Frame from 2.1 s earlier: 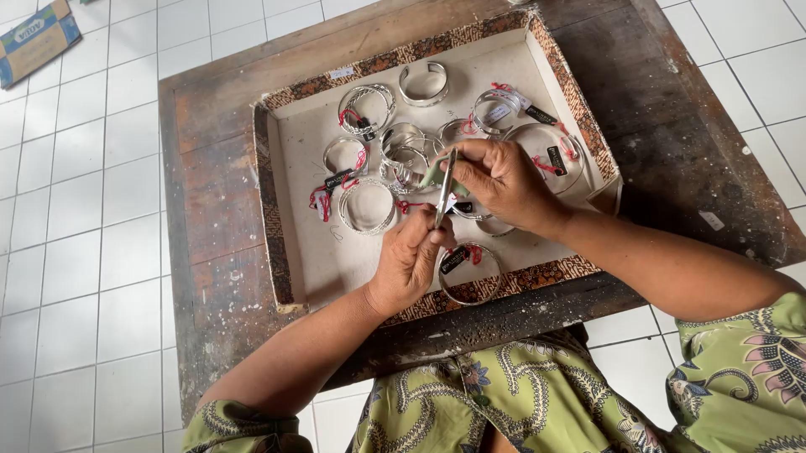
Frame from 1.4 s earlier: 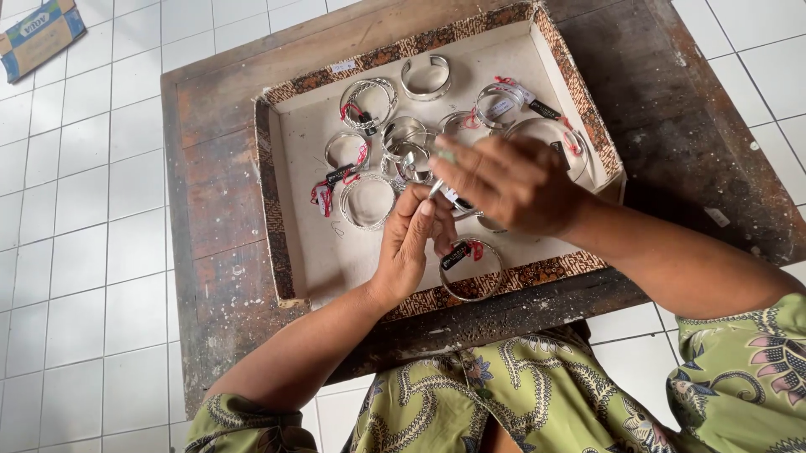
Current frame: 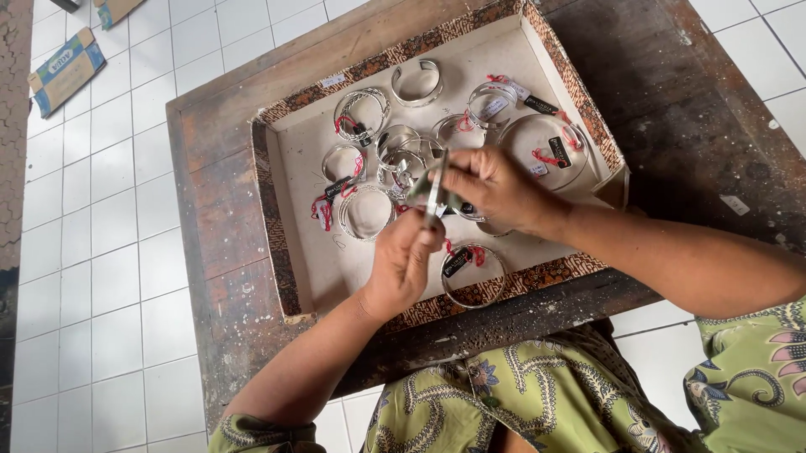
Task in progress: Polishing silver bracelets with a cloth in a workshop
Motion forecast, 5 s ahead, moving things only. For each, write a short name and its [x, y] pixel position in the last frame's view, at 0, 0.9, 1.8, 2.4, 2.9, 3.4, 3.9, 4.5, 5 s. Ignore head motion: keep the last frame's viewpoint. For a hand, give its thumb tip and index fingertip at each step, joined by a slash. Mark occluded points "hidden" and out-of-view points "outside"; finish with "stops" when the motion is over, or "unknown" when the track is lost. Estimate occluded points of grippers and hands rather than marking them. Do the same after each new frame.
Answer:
smooth round silver bangle: [436, 189] [433, 188] [436, 190] [442, 194] [445, 201] [446, 203] [447, 205] [437, 191] [438, 198]
green polishing cloth: [431, 191] [433, 164] [433, 164] [436, 148] [421, 199] [424, 188] [421, 195] [428, 173] [430, 158]
left hand: [424, 232]/[440, 246] [418, 230]/[436, 251] [423, 231]/[448, 223] [427, 226]/[443, 242] [442, 251]/[445, 247] [431, 225]/[448, 250] [437, 253]/[440, 251] [429, 241]/[451, 238] [418, 220]/[437, 248]
right hand: [431, 171]/[435, 191] [445, 159]/[441, 152] [445, 153]/[440, 148] [448, 163]/[438, 156] [421, 188]/[418, 210] [430, 213]/[417, 195] [421, 179]/[409, 191] [432, 161]/[436, 185] [450, 171]/[432, 160]

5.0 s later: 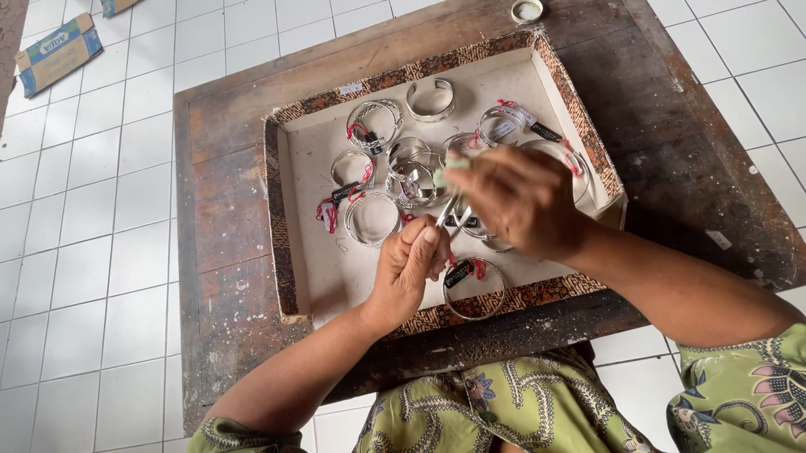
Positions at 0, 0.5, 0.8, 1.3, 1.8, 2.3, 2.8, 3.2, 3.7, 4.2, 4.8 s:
smooth round silver bangle: [452, 209] [447, 200] [449, 193] [449, 200] [448, 188] [444, 193] [446, 188] [446, 195] [451, 219] [425, 173] [383, 151]
green polishing cloth: [450, 170] [444, 183] [450, 169] [452, 159] [439, 198] [443, 167] [455, 172] [448, 168] [440, 181] [453, 175] [503, 144]
left hand: [431, 229]/[446, 258] [423, 241]/[447, 258] [430, 229]/[455, 230] [437, 226]/[449, 236] [430, 228]/[449, 238] [435, 223]/[462, 215] [432, 221]/[456, 239] [438, 219]/[463, 229] [442, 226]/[458, 251] [397, 209]/[422, 225] [398, 191]/[388, 188]
right hand: [467, 184]/[451, 172] [449, 171]/[435, 166] [459, 163]/[450, 151] [469, 169]/[455, 155] [443, 179]/[437, 193] [456, 166]/[451, 154] [454, 161]/[453, 163] [457, 170]/[454, 156] [447, 201]/[431, 185] [450, 169]/[445, 171] [515, 138]/[495, 132]

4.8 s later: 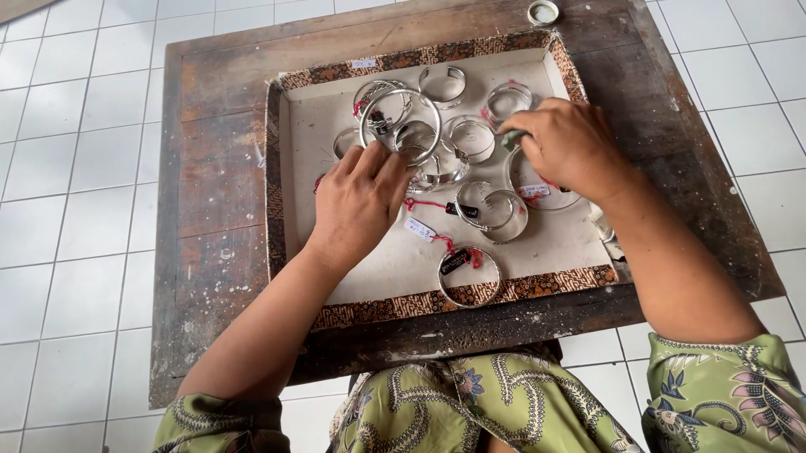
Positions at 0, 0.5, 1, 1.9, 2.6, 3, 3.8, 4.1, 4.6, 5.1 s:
smooth round silver bangle: [401, 127] [386, 148] [384, 152] [373, 136] stops
green polishing cloth: [513, 138] [538, 143] [571, 96] [495, 133] [478, 143] [473, 155] [474, 156] [474, 162] [475, 155] [482, 158]
wide patterned silver bangle: [544, 176] [544, 176] [523, 122] [481, 115] [486, 123] [477, 121] [473, 118] [482, 119] stops
left hand: [410, 170]/[399, 166] [403, 179]/[389, 187] [406, 183]/[392, 178] [467, 164]/[478, 158] [476, 179]/[484, 178] [467, 175]/[474, 173] [469, 172]/[479, 171] [471, 173]/[481, 171] [479, 176]/[481, 177] [476, 173]/[483, 166]
right hand: [526, 133]/[505, 126] [554, 145]/[552, 145] [550, 79]/[555, 85] [503, 127]/[486, 128] [476, 137]/[465, 139] [462, 154]/[461, 136] [466, 153]/[464, 143] [467, 156]/[468, 144] [470, 154]/[464, 138] [469, 156]/[468, 146]

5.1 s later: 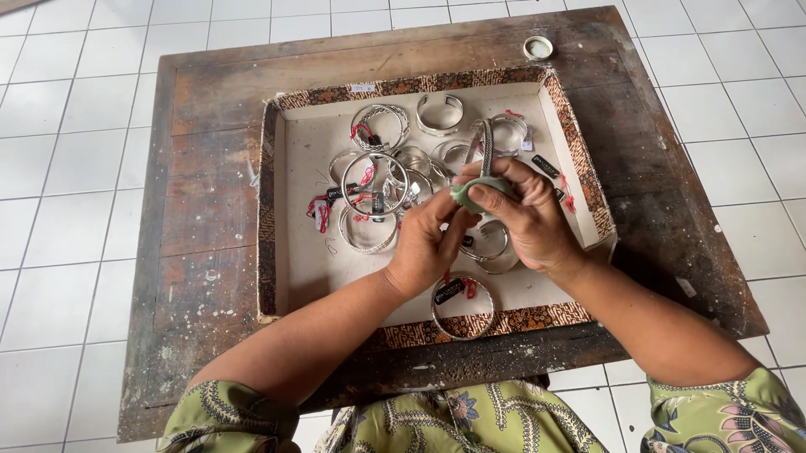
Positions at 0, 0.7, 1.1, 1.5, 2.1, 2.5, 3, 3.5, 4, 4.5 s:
green polishing cloth: [480, 191] [498, 180] [550, 182] [538, 168] [548, 135] [502, 163] [491, 138] [483, 148] [493, 136] [489, 151]
wide patterned silver bangle: [482, 157] [474, 142] [500, 170] [502, 196] [494, 169] [489, 167] [507, 181] [503, 195] [512, 188] [506, 184]
left hand: [474, 206]/[481, 200] [474, 202]/[484, 198] [447, 187]/[414, 129] [475, 206]/[485, 207] [469, 201]/[481, 204] [469, 203]/[481, 207] [487, 216]/[498, 221] [487, 220]/[499, 229] [497, 220]/[507, 229] [495, 227]/[497, 237]
right hand: [467, 189]/[466, 179] [492, 176]/[495, 174] [541, 188]/[534, 187] [520, 174]/[510, 176] [544, 121]/[556, 110] [525, 160]/[505, 125] [516, 142]/[506, 129] [521, 166]/[511, 142] [536, 154]/[516, 132] [495, 139]/[486, 127]

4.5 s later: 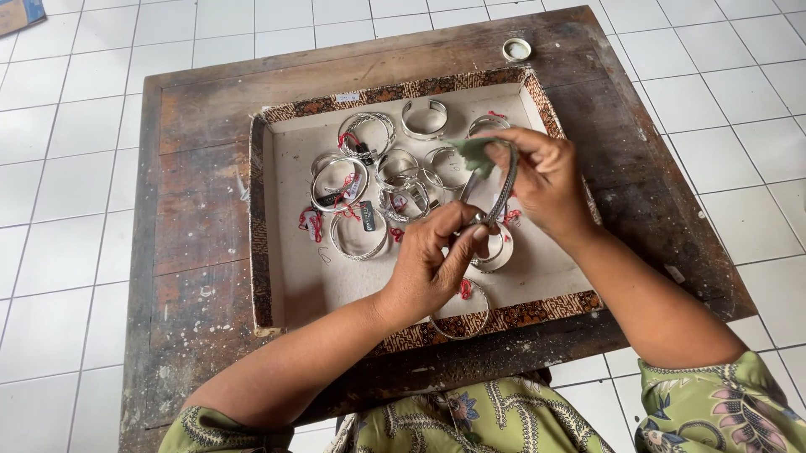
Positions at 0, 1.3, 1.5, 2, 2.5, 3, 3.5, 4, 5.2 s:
green polishing cloth: [475, 152] [473, 140] [438, 183] [448, 167] [462, 146] [462, 156] [461, 155] [462, 146] [440, 176]
wide patterned silver bangle: [492, 184] [483, 183] [475, 171] [469, 202] [479, 196] [478, 184] [481, 186] [470, 195] [481, 170]
left hand: [484, 226]/[487, 236] [467, 218]/[482, 228] [459, 216]/[472, 233] [463, 227]/[477, 241] [466, 233]/[478, 247] [456, 225]/[473, 242] [461, 228]/[475, 243] [455, 227]/[469, 241] [453, 219]/[466, 238]
right hand: [479, 140]/[470, 129] [509, 141]/[484, 124] [463, 219]/[441, 186] [479, 185]/[458, 169] [499, 161]/[474, 140] [482, 155]/[472, 141] [487, 152]/[473, 140] [495, 172]/[470, 157] [463, 199]/[443, 184]

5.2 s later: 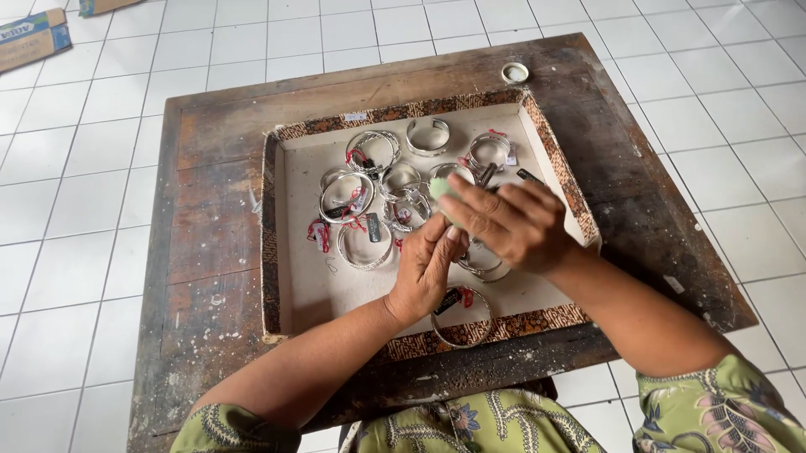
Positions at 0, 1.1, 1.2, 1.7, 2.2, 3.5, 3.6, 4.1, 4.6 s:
green polishing cloth: [442, 189] [471, 155] [470, 152] [464, 164] [462, 175] [470, 155] [452, 176] [471, 177] [477, 157]
wide patterned silver bangle: [481, 184] [476, 195] [478, 197] [477, 194] [475, 194] [474, 200] [475, 206] [493, 197] [478, 192]
left hand: [455, 230]/[468, 249] [459, 226]/[479, 226] [462, 223]/[480, 222] [457, 226]/[475, 236] [457, 226]/[473, 237] [453, 218]/[468, 235] [455, 220]/[468, 237] [470, 235]/[482, 249] [449, 217]/[467, 196]
right hand: [464, 211]/[445, 196] [488, 161]/[474, 147] [481, 169]/[470, 148] [486, 164]/[472, 152] [477, 168]/[469, 155] [494, 172]/[477, 150] [474, 196]/[450, 183] [462, 157]/[470, 175] [493, 158]/[480, 146]

